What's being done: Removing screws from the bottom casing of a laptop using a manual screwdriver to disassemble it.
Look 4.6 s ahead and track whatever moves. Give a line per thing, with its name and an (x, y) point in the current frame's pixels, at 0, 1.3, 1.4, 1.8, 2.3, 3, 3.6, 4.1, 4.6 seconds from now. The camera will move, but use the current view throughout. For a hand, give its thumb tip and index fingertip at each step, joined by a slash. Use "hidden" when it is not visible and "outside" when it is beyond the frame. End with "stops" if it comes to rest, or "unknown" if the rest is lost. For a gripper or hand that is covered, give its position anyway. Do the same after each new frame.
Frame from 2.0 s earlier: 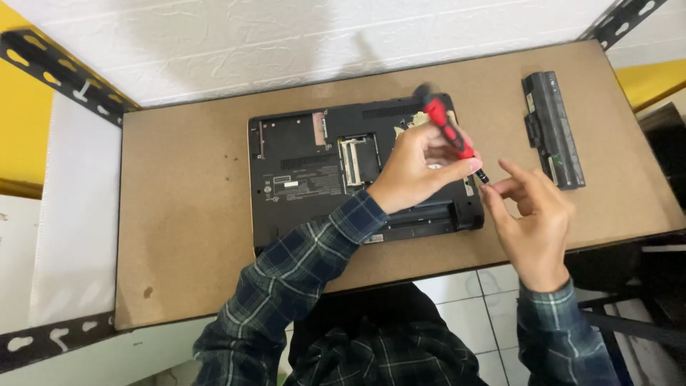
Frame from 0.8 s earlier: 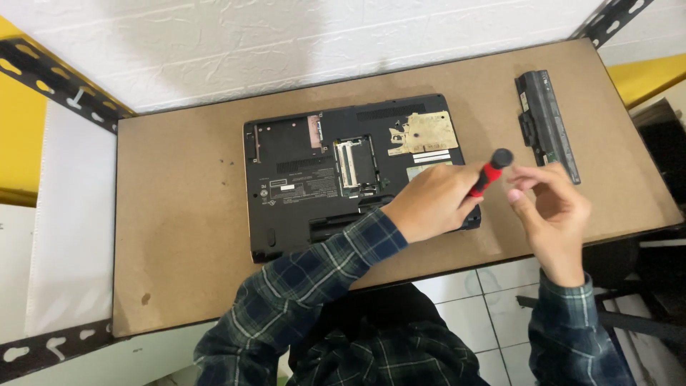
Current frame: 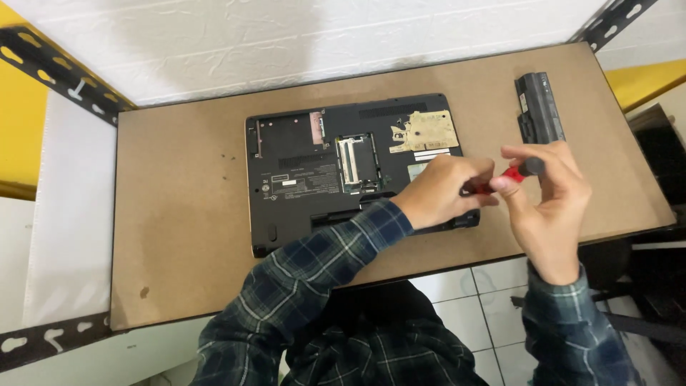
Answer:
left hand: (499, 202)/(476, 190) (492, 206)/(502, 190) (491, 198)/(502, 192) (499, 214)/(492, 189) (501, 212)/(478, 185) (494, 203)/(497, 193) (493, 199)/(491, 196) (495, 199)/(512, 192) (500, 211)/(488, 178)
right hand: (490, 175)/(503, 152) (503, 165)/(524, 123) (513, 166)/(513, 132) (499, 179)/(522, 127) (503, 166)/(530, 124) (516, 166)/(511, 128) (527, 164)/(526, 122) (519, 164)/(521, 122) (512, 157)/(527, 123)

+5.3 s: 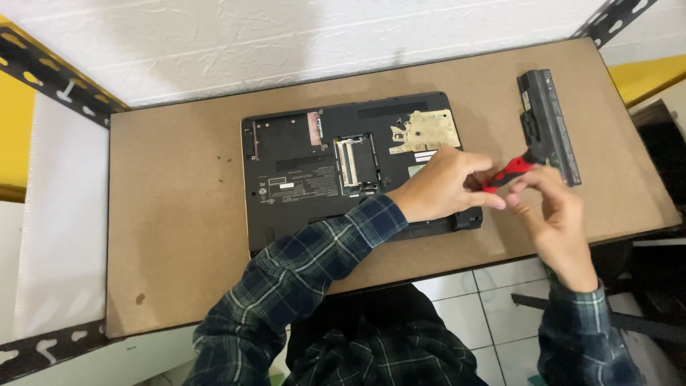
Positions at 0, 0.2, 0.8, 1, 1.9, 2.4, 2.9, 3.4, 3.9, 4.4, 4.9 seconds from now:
red and black screwdriver: (505, 176) (499, 151) (492, 146) (472, 123) (471, 108) (474, 119) (462, 113) (461, 105) (456, 92) (406, 113) (425, 121)
left hand: (505, 211)/(480, 193) (507, 192)/(490, 179) (501, 180)/(490, 169) (497, 158)/(489, 148) (503, 140)/(489, 118) (506, 155)/(498, 136) (491, 142)/(485, 124) (484, 141)/(478, 93) (479, 123)/(470, 63) (413, 118)/(410, 92) (445, 149)/(438, 104)
right hand: (507, 198)/(509, 195) (488, 209)/(486, 202) (481, 196)/(483, 194) (508, 189)/(508, 190) (520, 165)/(523, 163) (515, 167)/(540, 154) (523, 160)/(542, 135) (515, 158)/(509, 171) (502, 162)/(493, 165) (478, 174)/(467, 169) (464, 184)/(462, 192)

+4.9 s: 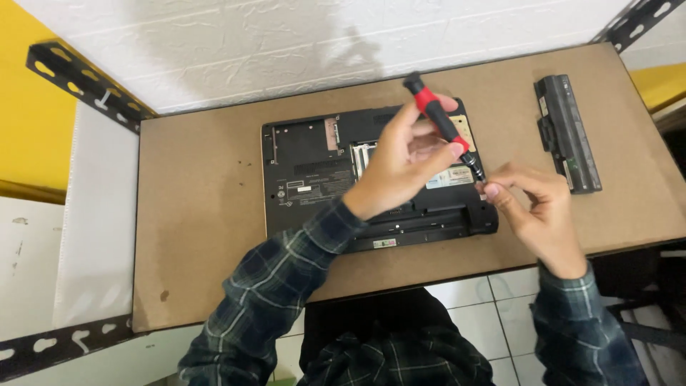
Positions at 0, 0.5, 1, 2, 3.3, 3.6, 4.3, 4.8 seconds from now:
red and black screwdriver: (444, 125) (490, 180) (522, 184) (509, 189) (517, 183) (524, 180) stops
left hand: (463, 152)/(456, 108) (495, 193)/(509, 164) (502, 202)/(508, 191) (514, 215)/(491, 195) (517, 204)/(515, 192) (515, 205)/(541, 158) (520, 201)/(522, 195) (522, 200)/(527, 188)
right hand: (482, 187)/(480, 196) (538, 198)/(528, 192) (524, 169)/(536, 149) (528, 173)/(533, 172) (537, 170)/(526, 146) (539, 164)/(532, 136) (544, 174)/(552, 113) (545, 173)/(546, 129)

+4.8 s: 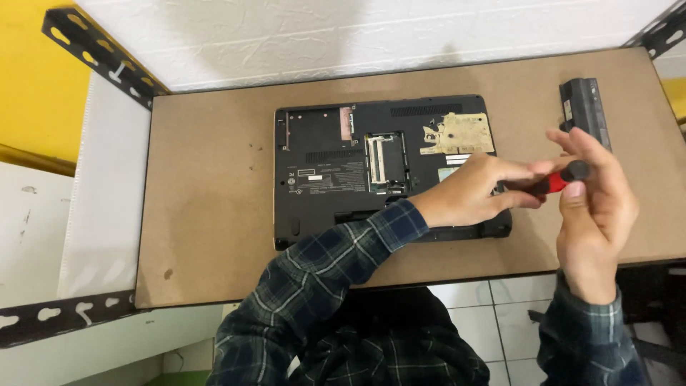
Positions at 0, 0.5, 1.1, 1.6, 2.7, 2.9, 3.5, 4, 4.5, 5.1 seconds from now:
red and black screwdriver: (542, 186) (545, 190) (545, 192) (538, 184) (413, 100) (404, 104) (379, 102) (327, 78) (292, 57) (303, 54)
left hand: (540, 206)/(546, 193) (539, 216)/(537, 201) (546, 216)/(527, 203) (541, 214)/(515, 196) (429, 109)/(430, 106) (417, 106)/(419, 109) (396, 109)/(399, 98) (361, 92)/(372, 80) (337, 69)/(341, 52) (300, 51)/(317, 50)
right hand: (569, 179)/(574, 133) (580, 176)/(577, 140) (548, 194)/(571, 143) (570, 189)/(563, 144) (526, 204)/(511, 202) (579, 180)/(574, 187) (457, 167)/(461, 134) (426, 122)/(419, 93) (392, 97)/(418, 50) (388, 76)/(373, 67)

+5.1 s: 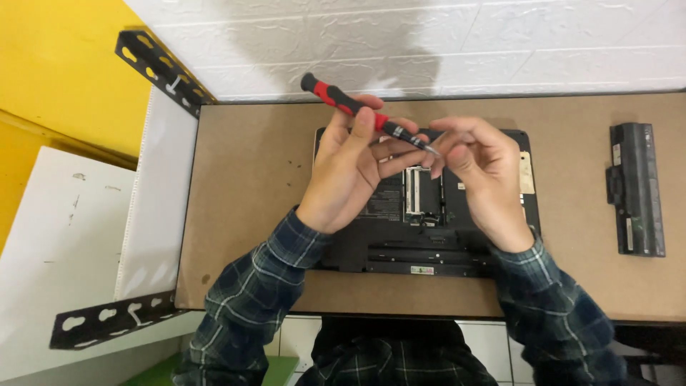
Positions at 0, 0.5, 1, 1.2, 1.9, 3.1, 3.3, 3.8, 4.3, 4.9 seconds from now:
red and black screwdriver: (368, 116) (351, 115) (444, 90) (473, 84) (534, 115) (564, 132) (578, 127) stops
left hand: (366, 115)/(380, 111) (370, 125)/(365, 108) (477, 123)/(468, 94) (506, 120)/(503, 97) (538, 142)/(546, 124) (569, 159)/(560, 145) (574, 152)/(567, 143) (577, 148)/(572, 144) (569, 146)/(569, 145) (573, 145)/(588, 129)
right hand: (450, 148)/(431, 127) (513, 148)/(504, 128) (476, 146)/(475, 152) (496, 148)/(500, 148) (572, 125)/(561, 122) (565, 120)/(567, 93) (592, 113)/(578, 88) (611, 111)/(631, 70) (597, 114)/(597, 81) (590, 108)/(590, 82)

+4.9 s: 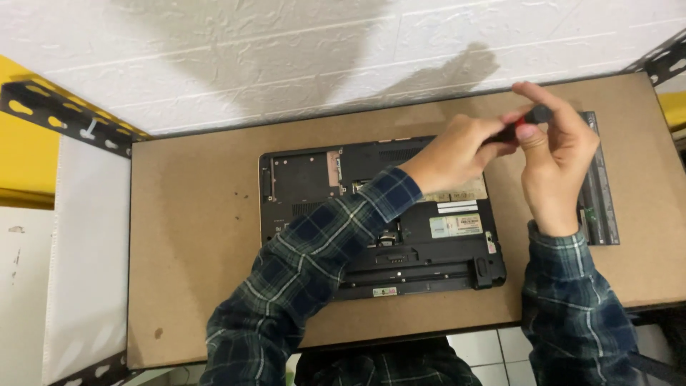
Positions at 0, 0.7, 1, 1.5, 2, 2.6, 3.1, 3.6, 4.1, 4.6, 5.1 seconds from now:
red and black screwdriver: (512, 130) (511, 140) (506, 134) (510, 137) (508, 137) (496, 127) (443, 108) (409, 127) (256, 172) (250, 194) (273, 225)
left hand: (514, 149)/(528, 131) (523, 155)/(492, 151) (513, 152)/(528, 110) (514, 150)/(516, 146) (520, 155)/(529, 122) (511, 149)/(499, 143) (471, 117)/(467, 109) (440, 162)/(441, 145) (293, 190)/(293, 176) (265, 184)/(288, 181) (291, 215)/(321, 206)
right hand: (518, 118)/(519, 87) (509, 125)/(520, 103) (525, 124)/(520, 93) (526, 125)/(530, 99) (537, 130)/(526, 93) (542, 134)/(527, 115) (463, 177)/(465, 156) (419, 190)/(424, 187) (399, 243)/(394, 236) (388, 261)/(390, 254) (332, 230)/(328, 223)

